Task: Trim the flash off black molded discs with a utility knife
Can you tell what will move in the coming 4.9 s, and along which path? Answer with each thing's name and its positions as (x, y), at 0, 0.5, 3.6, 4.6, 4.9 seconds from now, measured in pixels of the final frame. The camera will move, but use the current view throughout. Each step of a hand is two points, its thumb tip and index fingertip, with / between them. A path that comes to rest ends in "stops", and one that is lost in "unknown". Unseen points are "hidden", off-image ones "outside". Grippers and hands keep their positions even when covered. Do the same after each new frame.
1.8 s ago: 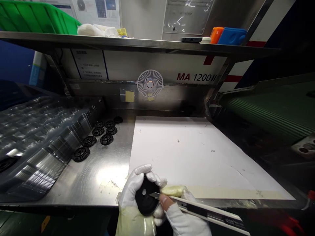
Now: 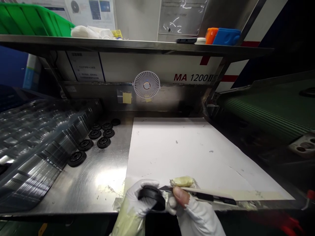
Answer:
black molded disc: (152, 197) (151, 196) (94, 149) stops
black molded disc: hidden outside (158, 122) (142, 205) (145, 190)
white and black utility knife: (199, 196) (198, 207) hidden hidden hidden
left hand: (158, 190)/(156, 182) (153, 195)/(151, 185) unknown
right hand: (171, 182)/(170, 186) (165, 192)/(169, 201) (167, 134)/(163, 136) (155, 182)/(155, 189) (154, 182)/(152, 187)

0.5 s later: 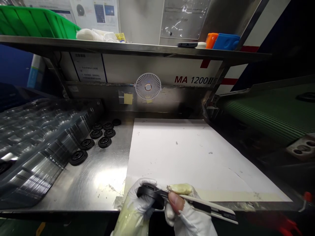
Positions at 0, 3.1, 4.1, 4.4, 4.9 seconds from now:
black molded disc: (151, 196) (95, 149) stops
black molded disc: (307, 98) (159, 123) (147, 196) (148, 184) (145, 186)
small metal scraper: hidden hidden (151, 179) (148, 179) (144, 182)
right hand: (166, 191)/(168, 199) (168, 135)/(163, 137) (155, 181)/(155, 189) (154, 182)/(152, 186) (151, 186)/(147, 188)

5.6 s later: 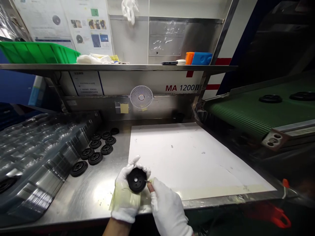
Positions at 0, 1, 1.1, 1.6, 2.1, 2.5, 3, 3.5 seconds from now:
black molded disc: (137, 180) (136, 181) (136, 182) (136, 181) (135, 183) (132, 183) (146, 187) (146, 185)
small metal scraper: (147, 182) (145, 186) (146, 184) (141, 190) (138, 194) (175, 176) (191, 172) hidden
left hand: (134, 164)/(136, 157) (133, 167)/(137, 159) (134, 167)/(138, 161) (133, 168)/(136, 160) (131, 168)/(133, 163) (130, 166)/(133, 162) (141, 166)/(146, 165) (142, 169)/(147, 170)
right hand: (151, 186)/(149, 190) (149, 190)/(146, 194) (151, 190)/(148, 194) (146, 193)/(144, 199) (144, 196)/(143, 205) (174, 177)/(169, 181) (194, 180)/(190, 173) (196, 171)/(191, 162)

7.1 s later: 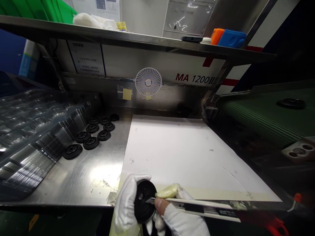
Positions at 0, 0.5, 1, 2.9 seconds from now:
black molded disc: (145, 201) (145, 197) (145, 191) (147, 200)
white and black utility knife: hidden (198, 211) (199, 204) (197, 196)
left hand: (148, 186)/(146, 170) (153, 186)/(149, 175) (144, 172)/(146, 170) (156, 194)/(149, 184)

